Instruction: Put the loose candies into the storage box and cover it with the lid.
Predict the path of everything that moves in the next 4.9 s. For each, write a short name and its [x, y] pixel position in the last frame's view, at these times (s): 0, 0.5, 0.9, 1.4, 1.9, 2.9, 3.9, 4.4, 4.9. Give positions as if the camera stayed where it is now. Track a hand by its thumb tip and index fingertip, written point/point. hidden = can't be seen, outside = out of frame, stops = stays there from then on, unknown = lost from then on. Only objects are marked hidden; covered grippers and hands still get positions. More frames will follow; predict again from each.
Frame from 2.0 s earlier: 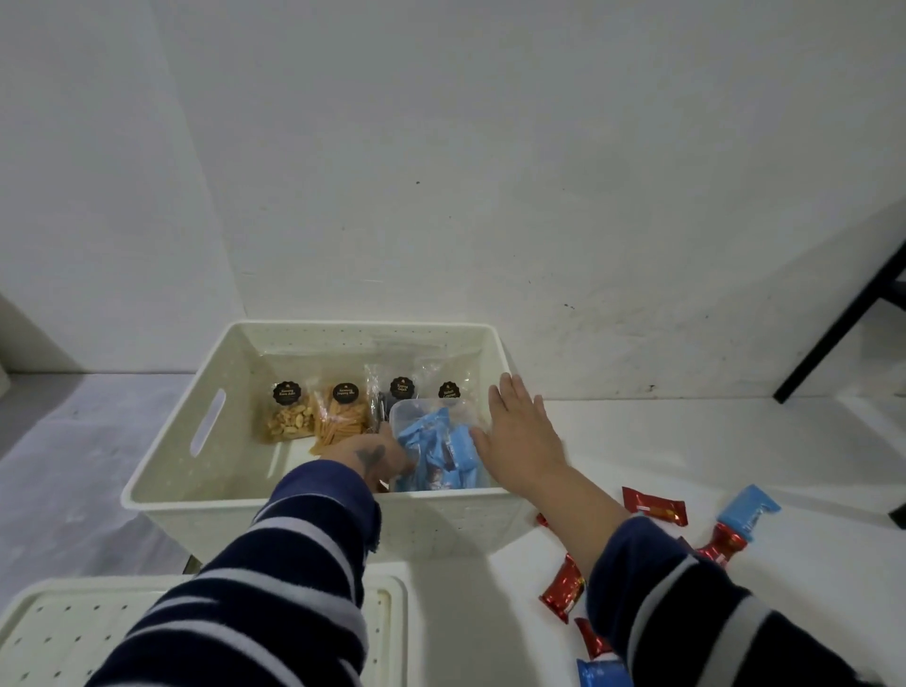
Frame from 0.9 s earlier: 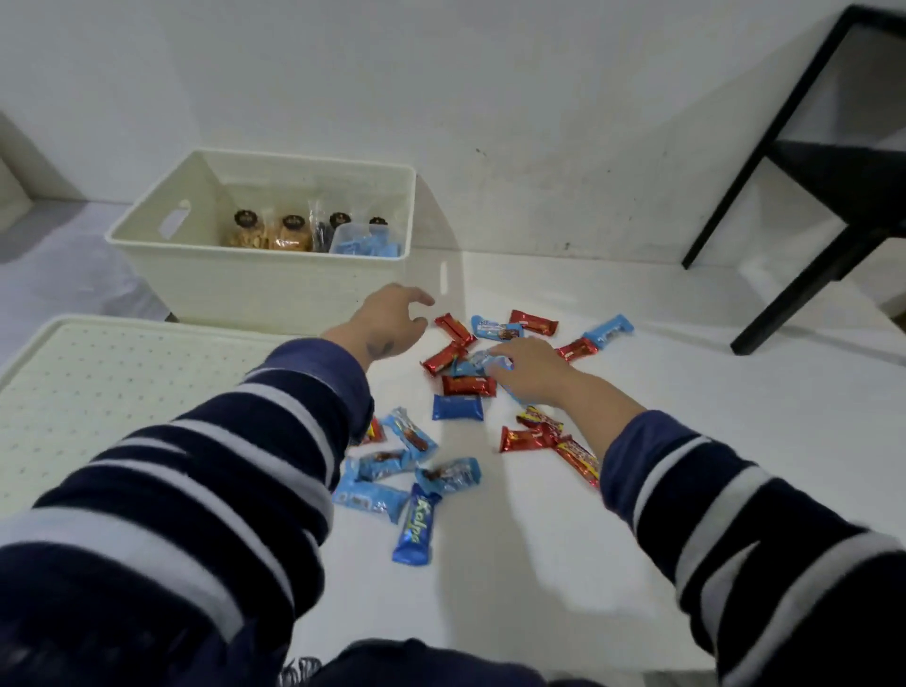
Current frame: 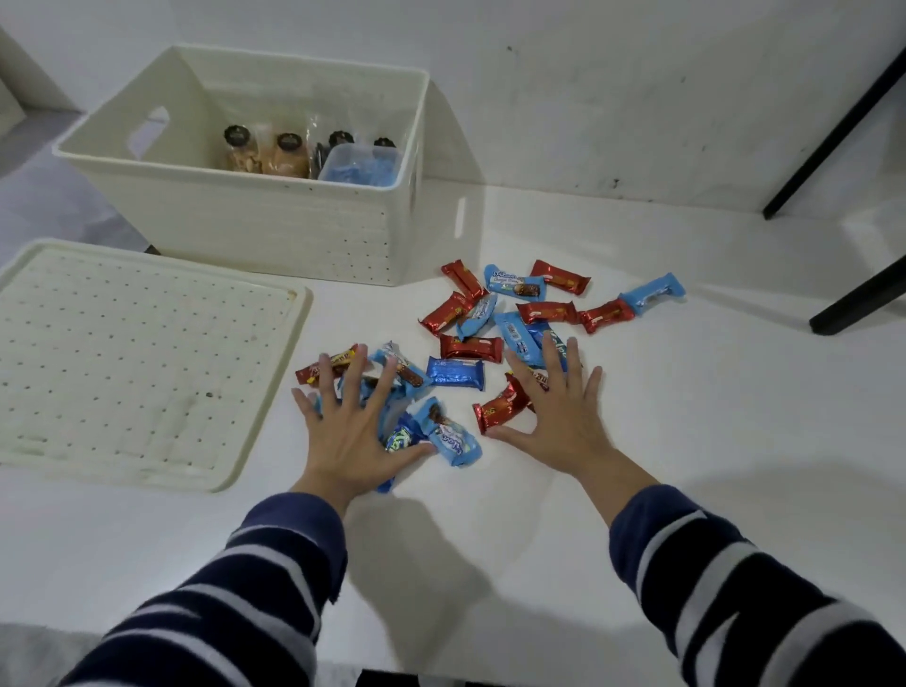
handful of blue wrapped candies: [396, 418] [429, 375] [438, 380] [429, 375] [284, 221] [232, 184] stops
handful of red and dark blue candies: [507, 375] [499, 356] [492, 362] [504, 354] [416, 194] [276, 202] stops
handful of light blue and red candies: [470, 297] [470, 297] [470, 297] [470, 297] [470, 297] [470, 297] [470, 297] [480, 272] [487, 291]
handful of mostly red candies: [587, 300] [587, 300] [587, 300] [587, 300] [587, 300] [587, 300] [587, 300] [589, 302] [560, 304]
left hand: [431, 442]/[390, 359] [457, 370]/[450, 330] [450, 369]/[449, 346] [431, 373]/[417, 349] [269, 219]/[244, 183] [208, 112]/[210, 154] [532, 146]/[532, 149] [509, 288]/[479, 246] [505, 305]/[494, 280]
right hand: [487, 424]/[514, 345] [474, 371]/[479, 324] [482, 375]/[486, 352] [508, 371]/[515, 347] [418, 226]/[427, 191] [240, 107]/[272, 150] [571, 164]/[588, 170] [570, 283]/[596, 272] [535, 308]/[538, 295]

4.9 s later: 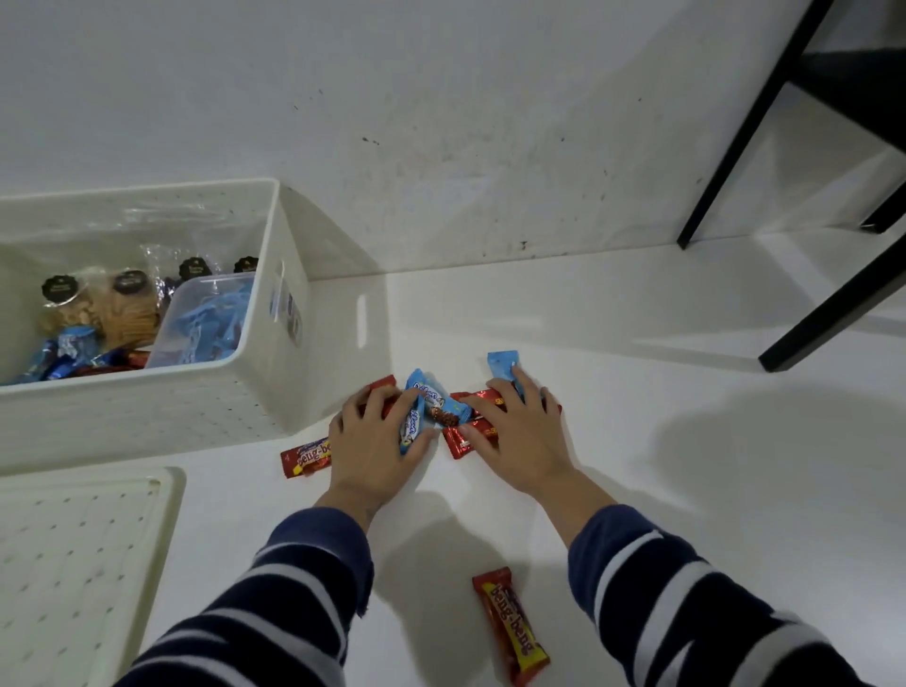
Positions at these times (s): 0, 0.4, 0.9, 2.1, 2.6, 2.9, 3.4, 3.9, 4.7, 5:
cream perforated lid: [64, 581] [64, 581] [64, 581] [64, 581] [64, 581] [64, 581] [64, 581] [64, 581] [64, 581] [105, 574]
handful of light blue and red candies: [403, 415] [395, 504] [381, 557] [414, 475] [209, 312] outside outside outside hidden hidden
handful of mostly red candies: [493, 407] [501, 497] [518, 535] [510, 454] [382, 290] [92, 232] [106, 287] [30, 363] hidden hidden
left hand: [428, 426]/[412, 393] [420, 522]/[407, 478] [416, 619]/[373, 491] [408, 495]/[412, 449] [216, 327]/[213, 277] outside outside outside outside outside
right hand: [464, 422]/[465, 398] [474, 514]/[468, 469] [442, 606]/[481, 497] [519, 474]/[496, 446] [356, 270]/[365, 239] [36, 221]/[76, 201] [48, 290]/[97, 297] outside/[72, 297] outside/[50, 644] [25, 671]/[130, 575]

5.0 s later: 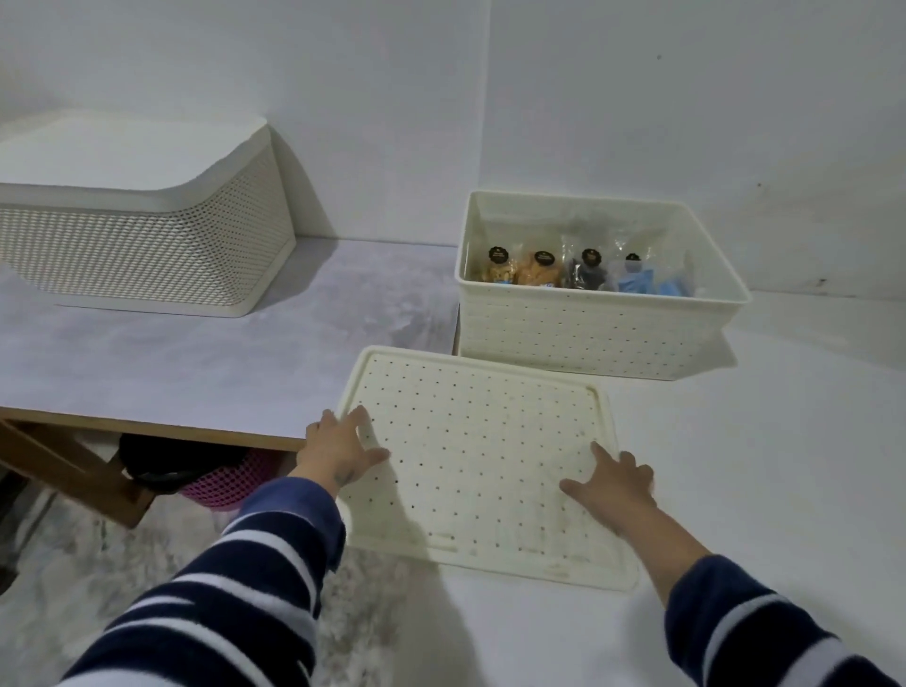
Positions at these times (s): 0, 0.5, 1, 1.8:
cream perforated lid: [478, 460] [494, 441] [542, 297] [546, 295]
left hand: [387, 447]/[363, 412] [405, 416]/[363, 380] [483, 265]/[426, 215] [524, 232]/[484, 215]
right hand: [558, 478]/[597, 441] [566, 462]/[626, 422] [642, 310]/[736, 245] [644, 248]/[679, 230]

